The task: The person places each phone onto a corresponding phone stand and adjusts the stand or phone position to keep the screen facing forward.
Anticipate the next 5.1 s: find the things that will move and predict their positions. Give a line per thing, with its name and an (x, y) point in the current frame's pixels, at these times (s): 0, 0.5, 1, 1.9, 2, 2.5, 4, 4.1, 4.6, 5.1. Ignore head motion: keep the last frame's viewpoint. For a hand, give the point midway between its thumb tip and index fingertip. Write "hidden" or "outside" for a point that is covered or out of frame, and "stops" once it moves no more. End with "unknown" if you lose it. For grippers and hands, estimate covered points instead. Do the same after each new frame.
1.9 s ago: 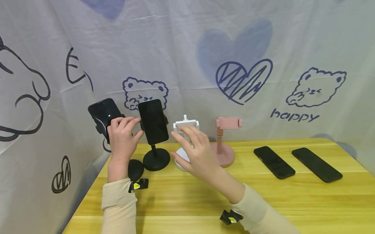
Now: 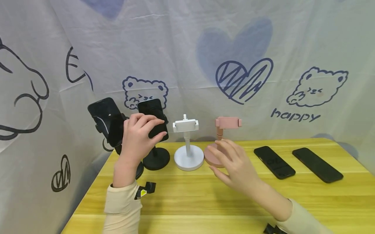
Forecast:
left hand: (164, 128) (175, 129) (176, 128) stops
right hand: (207, 154) (217, 154) (230, 146) (240, 138) (242, 137) (247, 135) (257, 136) (257, 136) (256, 137) (252, 141)

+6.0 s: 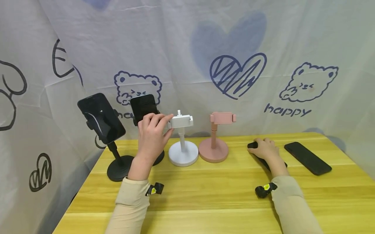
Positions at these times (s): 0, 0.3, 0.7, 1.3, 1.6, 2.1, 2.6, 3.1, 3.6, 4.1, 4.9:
black smartphone: (267, 157) (267, 156) (267, 156) (265, 157) (264, 157) (263, 154) (261, 152) (260, 149) (260, 144) (259, 139) (259, 135)
right hand: (247, 142) (247, 142) (247, 143) (247, 144) (246, 143) (244, 141) (243, 138) (244, 135) (246, 129) (245, 124) (245, 120)

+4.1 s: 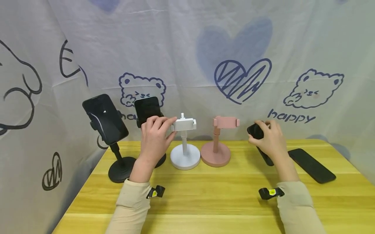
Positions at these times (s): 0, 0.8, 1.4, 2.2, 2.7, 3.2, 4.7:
black smartphone: (262, 144) (263, 140) (264, 137) (264, 135) (262, 133) (261, 133) (249, 135)
right hand: (248, 128) (249, 124) (250, 121) (251, 118) (250, 118) (248, 118) (237, 120)

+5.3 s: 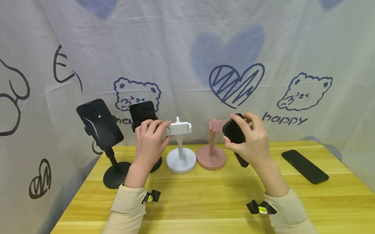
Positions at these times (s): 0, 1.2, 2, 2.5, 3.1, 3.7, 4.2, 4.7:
black smartphone: (237, 140) (219, 150) (211, 151) (203, 146) (195, 141) (187, 138) (183, 135) (179, 133)
right hand: (226, 126) (207, 138) (200, 139) (193, 134) (186, 127) (181, 121) (177, 117) (175, 115)

